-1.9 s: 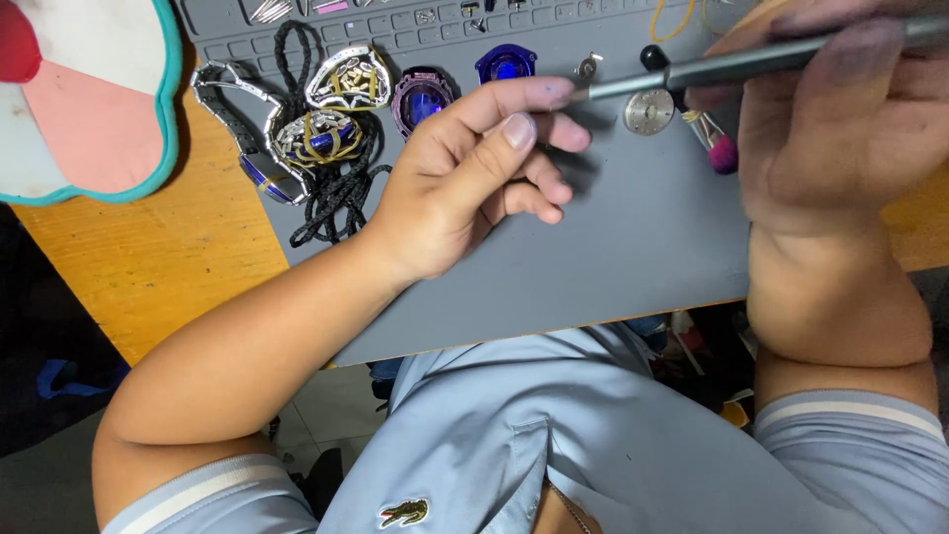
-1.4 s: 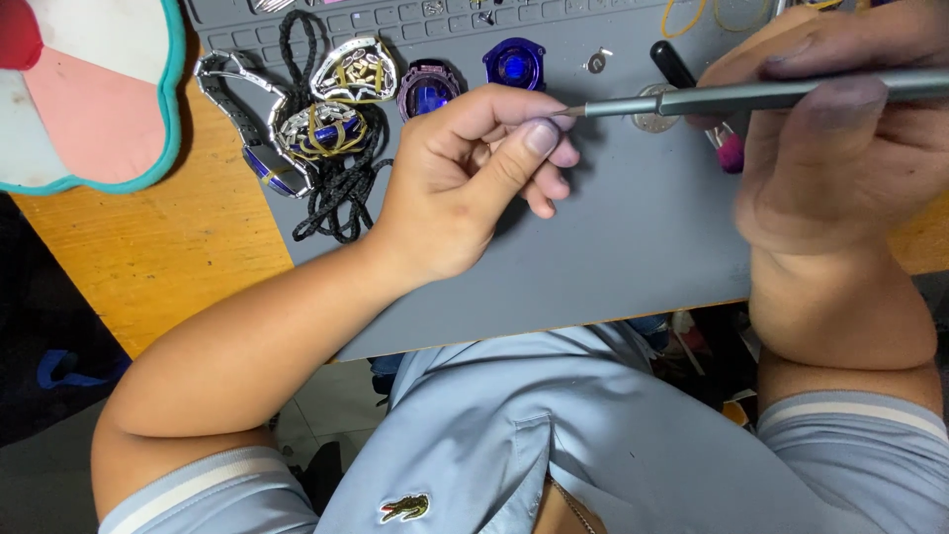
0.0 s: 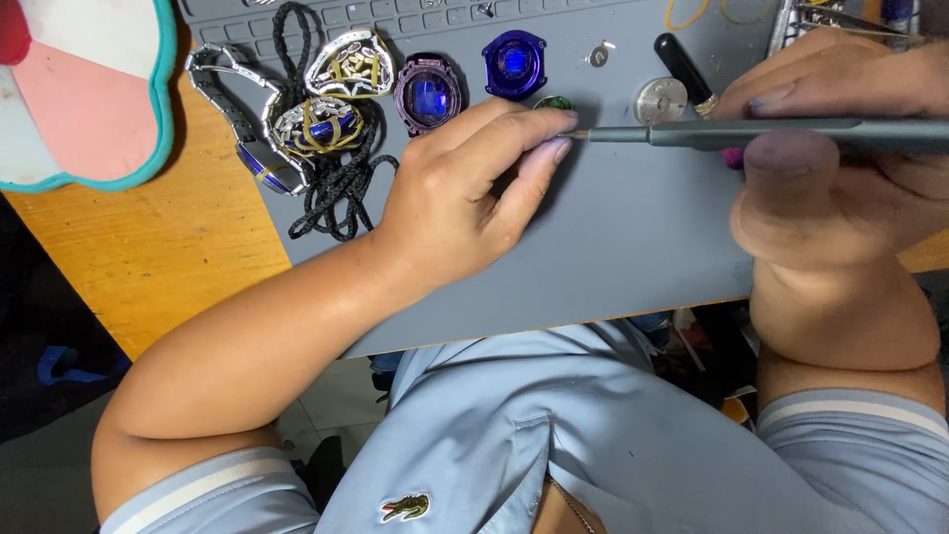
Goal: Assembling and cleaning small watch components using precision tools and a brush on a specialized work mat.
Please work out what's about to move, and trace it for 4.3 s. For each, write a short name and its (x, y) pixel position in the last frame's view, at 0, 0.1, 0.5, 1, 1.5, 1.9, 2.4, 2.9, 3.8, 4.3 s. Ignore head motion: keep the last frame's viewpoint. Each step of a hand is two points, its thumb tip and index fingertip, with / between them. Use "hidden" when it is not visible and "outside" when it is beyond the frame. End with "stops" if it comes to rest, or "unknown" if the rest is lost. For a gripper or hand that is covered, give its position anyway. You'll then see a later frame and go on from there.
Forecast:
gray precision screwdriver: (771, 135) (773, 137) (753, 115) (702, 143) (689, 154) (668, 166) (664, 170) (658, 169) (650, 163) (648, 166)
left hand: (558, 149)/(568, 123) (565, 150)/(575, 121) (589, 287)/(563, 267) (582, 228)/(533, 227) (571, 205)/(553, 126) (536, 197)/(551, 123) (531, 206)/(551, 122) (531, 201)/(550, 125) stops
right hand: (773, 126)/(781, 103) (766, 130)/(769, 107) (717, 114)/(736, 82) (652, 151)/(674, 116) (636, 164)/(665, 125) (617, 186)/(648, 146) (610, 197)/(642, 147) (605, 198)/(637, 149) (597, 181)/(647, 143) (634, 202)/(678, 142)

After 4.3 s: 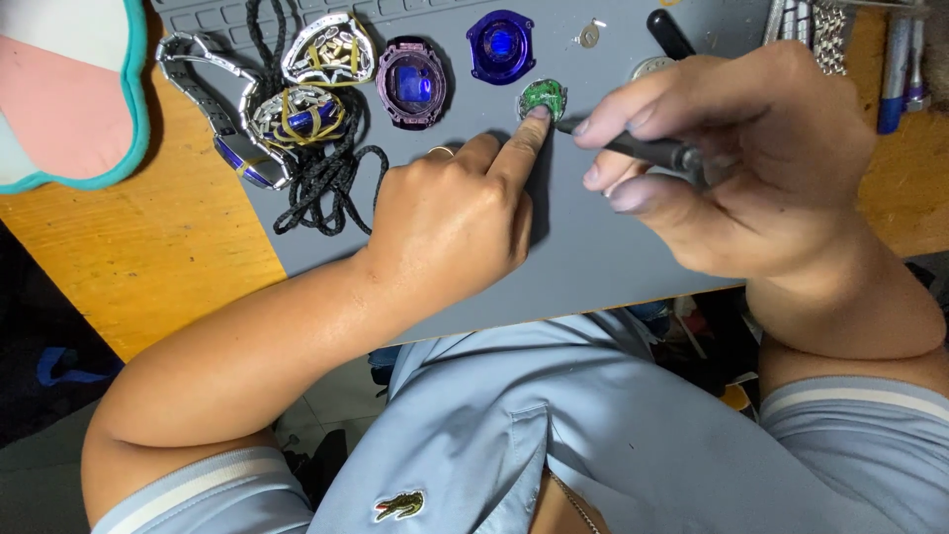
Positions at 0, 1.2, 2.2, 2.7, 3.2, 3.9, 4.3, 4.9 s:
gray precision screwdriver: (630, 144) (634, 151) (617, 154) (612, 169) (625, 152) (650, 147) hidden hidden
left hand: (518, 193)/(539, 112) (517, 192)/(536, 114) (518, 190)/(537, 115) (517, 191)/(536, 114) (516, 193)/(536, 112) (516, 194)/(537, 113) (525, 192)/(534, 117) (495, 136)/(487, 120)
right hand: (617, 183)/(662, 116) (563, 178)/(617, 135) (606, 176)/(602, 139) (568, 194)/(619, 171) (579, 180)/(631, 137) (609, 156)/(658, 126) unknown

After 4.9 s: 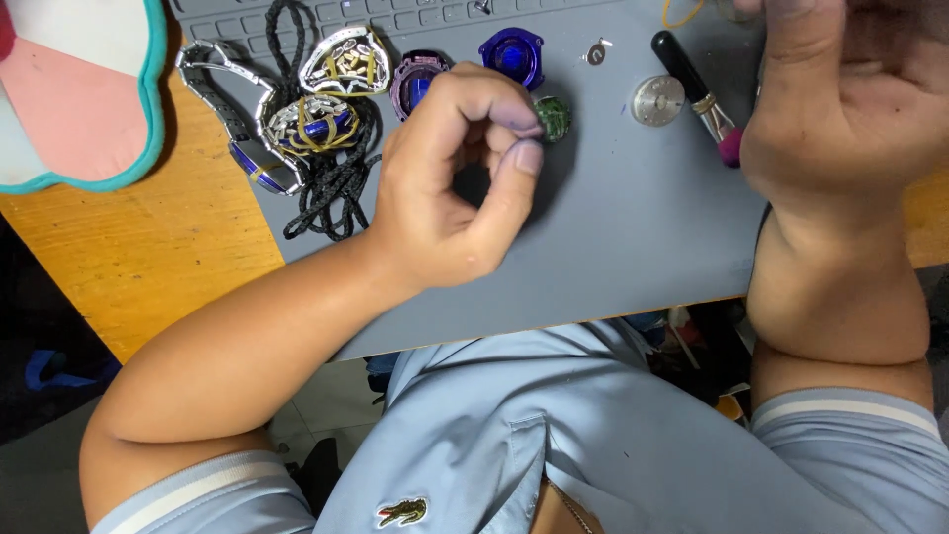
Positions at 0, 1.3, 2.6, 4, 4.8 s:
gray precision screwdriver: hidden (762, 107) (733, 130) (696, 118) (683, 125)
left hand: (523, 143)/(516, 128) (527, 111)/(558, 103) (593, 305)/(575, 271) (575, 207)/(558, 120) (576, 205)/(557, 121)
right hand: outside (851, 128)/(869, 75) (695, 148)/(759, 103) (665, 111)/(682, 93) (628, 142)/(668, 117)

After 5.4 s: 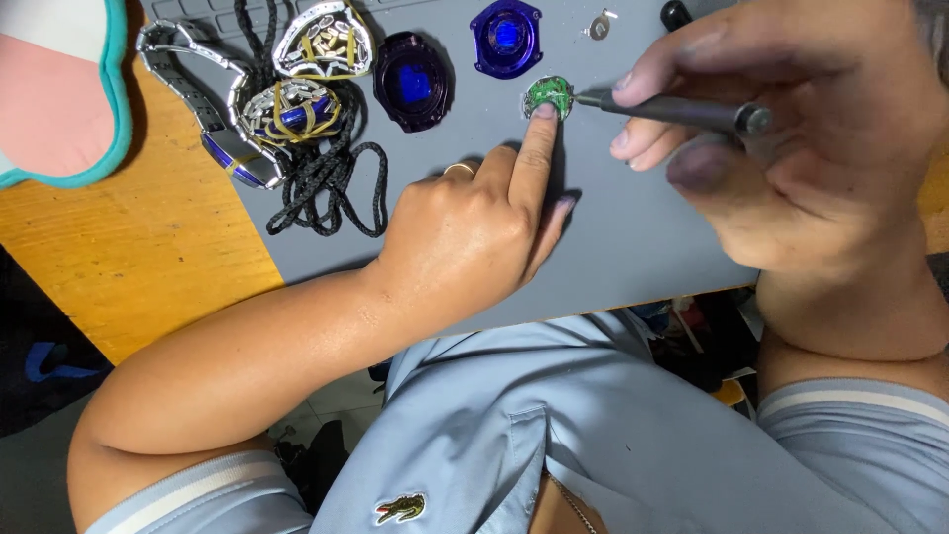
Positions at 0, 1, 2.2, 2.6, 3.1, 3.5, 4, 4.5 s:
gray precision screwdriver: (672, 110) (681, 126) (693, 97) (679, 106) (713, 100) (738, 96) (770, 91) (758, 98)
left hand: (565, 198)/(547, 107) (566, 164)/(545, 109) (565, 176)/(547, 104) (565, 172)/(546, 105) (574, 178)/(557, 115) (575, 189)/(575, 129) (504, 115)/(563, 82) (510, 110)/(551, 102)
right hand: (672, 149)/(710, 43) (632, 153)/(718, 99) (654, 107)/(749, 72) (641, 119)/(726, 76) unknown

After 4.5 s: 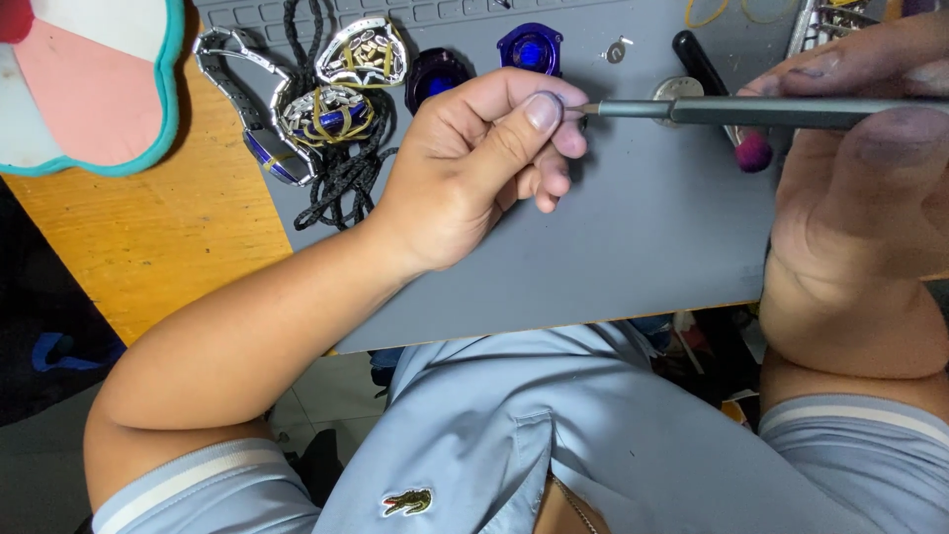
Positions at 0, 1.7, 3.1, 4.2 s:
right hand: (881, 114)/(827, 65) (858, 137)/(804, 85) (855, 145)/(810, 88) (877, 91)/(824, 82)

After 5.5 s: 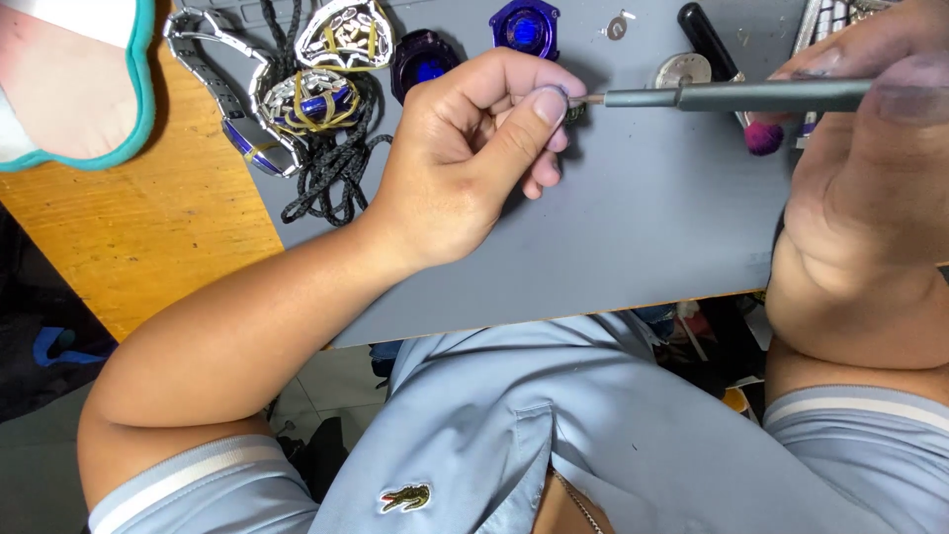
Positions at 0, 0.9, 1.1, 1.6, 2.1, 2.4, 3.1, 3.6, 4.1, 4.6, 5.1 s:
gray precision screwdriver: (774, 96) (771, 102) (770, 104) (766, 112) (772, 101) (781, 104) (747, 89) (745, 89) (738, 90) (707, 90) (690, 101)
left hand: (550, 102)/(578, 97) (548, 94)/(575, 89) (543, 90)/(575, 82) (545, 88)/(576, 79) (540, 92)/(577, 67) (605, 236)/(579, 230) (584, 189)/(568, 109) (585, 187)/(570, 107) stops
right hand: (898, 81)/(828, 71) (894, 94)/(834, 101) (890, 101)/(843, 100) (879, 103)/(806, 86) (905, 108)/(835, 92) (860, 69)/(794, 81) (748, 45)/(809, 104) (742, 45)/(792, 104) (730, 60)/(801, 93) (659, 107)/(720, 45) (650, 120)/(679, 78)

